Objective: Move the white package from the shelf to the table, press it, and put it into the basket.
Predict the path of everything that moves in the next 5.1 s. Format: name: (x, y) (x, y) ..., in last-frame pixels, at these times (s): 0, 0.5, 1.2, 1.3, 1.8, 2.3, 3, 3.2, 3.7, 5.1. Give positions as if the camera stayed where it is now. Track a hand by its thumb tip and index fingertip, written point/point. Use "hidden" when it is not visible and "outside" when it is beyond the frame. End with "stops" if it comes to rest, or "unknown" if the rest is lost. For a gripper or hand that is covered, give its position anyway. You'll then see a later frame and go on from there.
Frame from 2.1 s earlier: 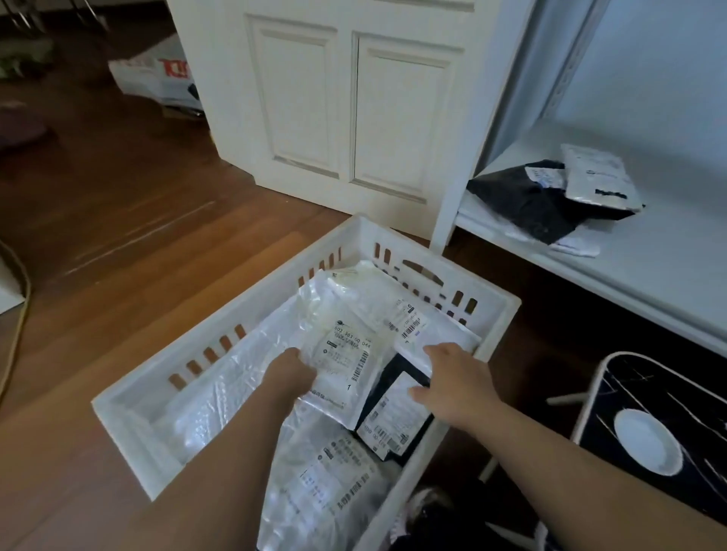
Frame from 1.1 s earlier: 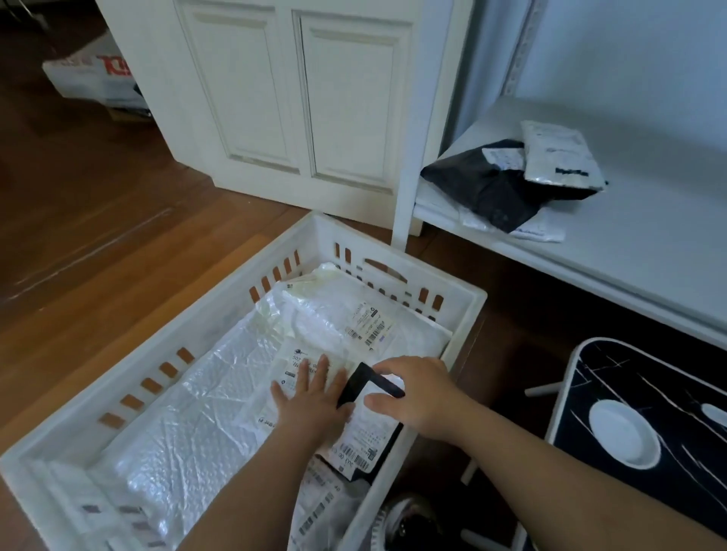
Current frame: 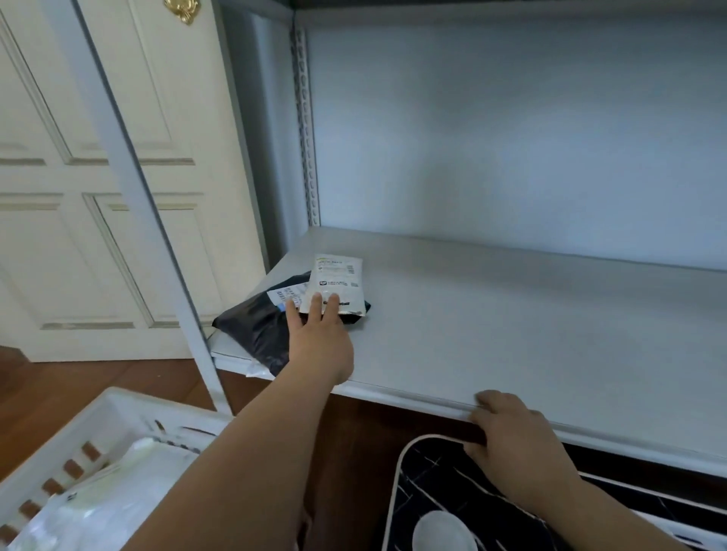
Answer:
long white package with yellow mark: (337, 284) (542, 358) outside outside outside outside outside outside outside outside
left hand: (343, 340)/(335, 307) (435, 369)/(435, 359) outside outside outside outside outside outside outside outside
right hand: (458, 435)/(458, 406) (633, 411)/(591, 414) outside outside outside outside outside outside outside outside

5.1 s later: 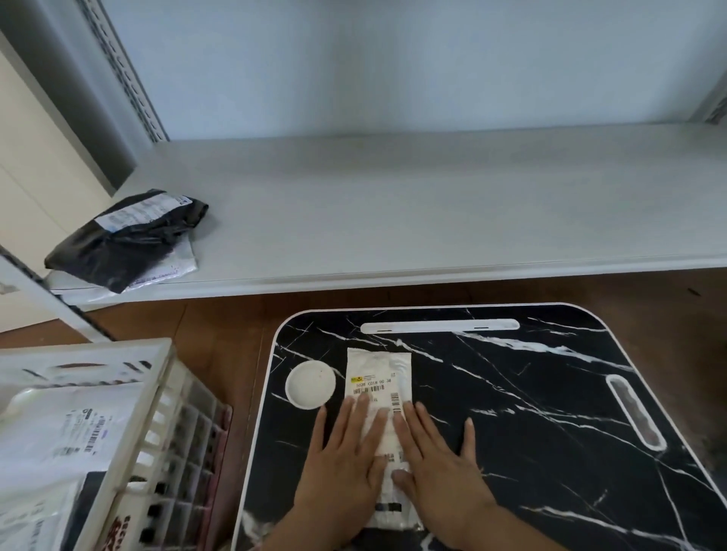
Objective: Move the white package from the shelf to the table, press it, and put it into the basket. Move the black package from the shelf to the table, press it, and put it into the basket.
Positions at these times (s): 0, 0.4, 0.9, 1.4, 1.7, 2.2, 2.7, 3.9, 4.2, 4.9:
long white package with yellow mark: (384, 434) (384, 434) (373, 433) (358, 395) (282, 326) outside outside outside outside hidden
black package with white label: (126, 239) (126, 239) (126, 239) (126, 239) (126, 239) (126, 239) (126, 239) (126, 239) (126, 239) (101, 158)
left hand: (380, 448)/(373, 410) (388, 489)/(375, 428) (365, 462)/(339, 437) (361, 450)/(356, 418) (284, 386)/(280, 348) outside outside outside (19, 364)/(5, 351) (85, 103)/(91, 91)
right hand: (397, 450)/(407, 415) outside/(398, 477) (411, 508)/(384, 483) (363, 483)/(360, 450) (270, 425)/(275, 388) outside outside (7, 535)/(40, 510) (72, 399)/(95, 369) (265, 257)/(283, 289)

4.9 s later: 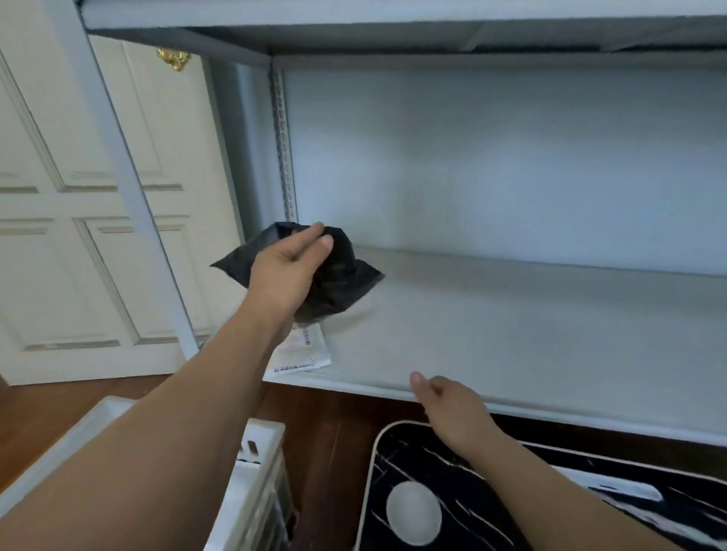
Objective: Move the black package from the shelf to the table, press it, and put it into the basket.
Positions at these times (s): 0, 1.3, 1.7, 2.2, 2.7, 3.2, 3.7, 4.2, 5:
black package with white label: (307, 270) (547, 533) outside outside outside stops
left hand: (329, 240)/(327, 229) (497, 483)/(479, 499) (467, 493)/(468, 513) outside/(476, 511) outside/(489, 544) outside/(486, 537) outside/(486, 536) (487, 547)/(470, 499) outside
right hand: (413, 369)/(417, 401) (582, 500)/(581, 499) (626, 507)/outside (540, 535)/(536, 492) outside/(511, 519) outside/(500, 524) outside/(494, 519) (504, 540)/(490, 490) outside

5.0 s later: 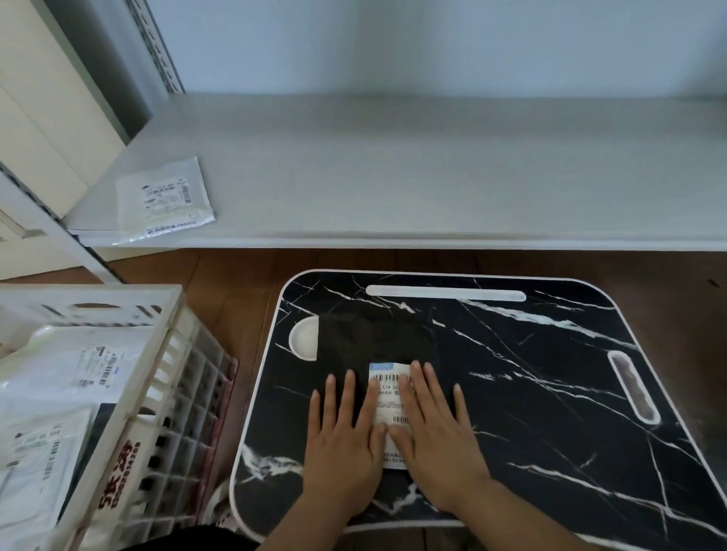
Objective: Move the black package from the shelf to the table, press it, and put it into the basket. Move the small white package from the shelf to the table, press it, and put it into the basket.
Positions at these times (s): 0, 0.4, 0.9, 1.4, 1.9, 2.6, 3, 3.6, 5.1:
black package with white label: (381, 392) (381, 392) (378, 405) (302, 341) outside (65, 454) (60, 443) stops
small white padded package: (164, 200) (164, 200) (164, 200) (164, 200) (164, 200) (164, 200) (164, 200) (164, 200) (403, 393)
left hand: (376, 417)/(367, 387) (386, 414)/(370, 372) (375, 412)/(336, 410) (284, 380)/(277, 351) outside (37, 468)/outside (139, 459)/(99, 402) (61, 386)/(56, 377) (354, 348)/(352, 326)
right hand: (393, 417)/(408, 384) (389, 422)/(404, 368) (415, 424)/(435, 410) (326, 383)/(337, 363) (96, 371)/(93, 355) (65, 407)/(74, 370) (85, 423)/(86, 385) (77, 408)/(89, 364) (450, 374)/(467, 366)

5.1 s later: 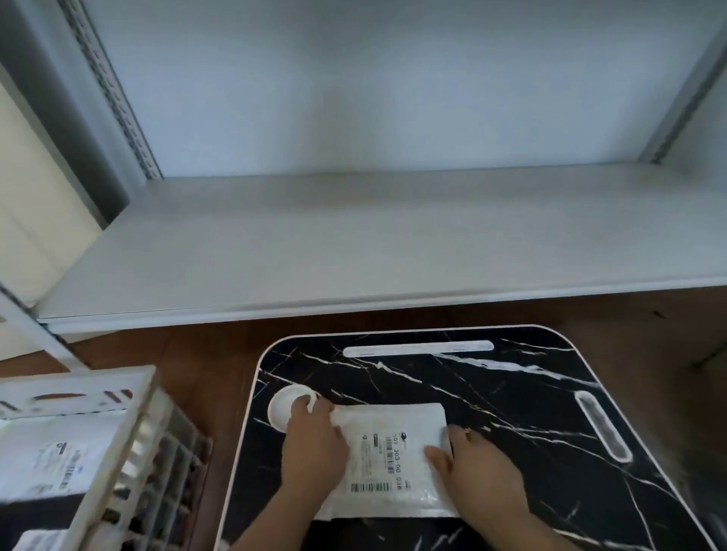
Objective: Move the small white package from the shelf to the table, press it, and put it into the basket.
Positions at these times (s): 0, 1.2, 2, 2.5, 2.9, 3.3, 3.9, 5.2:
small white padded package: (386, 459) (383, 461) (383, 461) (384, 458) (393, 523) (370, 469) (89, 420) outside
left hand: (334, 415)/(331, 392) (384, 456)/(370, 423) (376, 477)/(354, 430) (388, 489)/(353, 420) (383, 508)/(347, 476) (358, 448)/(352, 431) (87, 399)/(87, 372) outside
right hand: (429, 433)/(446, 423) (382, 455)/(385, 421) (404, 484)/(425, 435) (421, 477)/(435, 408) (423, 441)/(435, 451) (403, 379)/(399, 404) (143, 321)/(156, 372) outside/(6, 512)

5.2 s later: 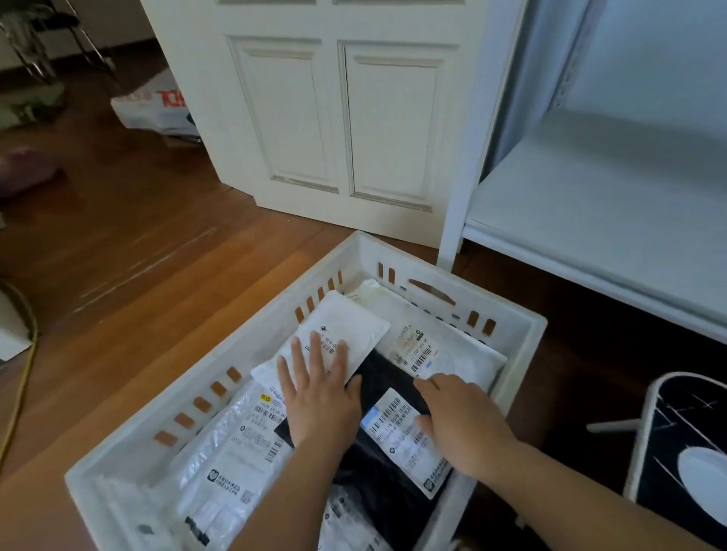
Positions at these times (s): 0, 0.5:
left hand: (358, 367)/(336, 330) (379, 383)/(356, 354)

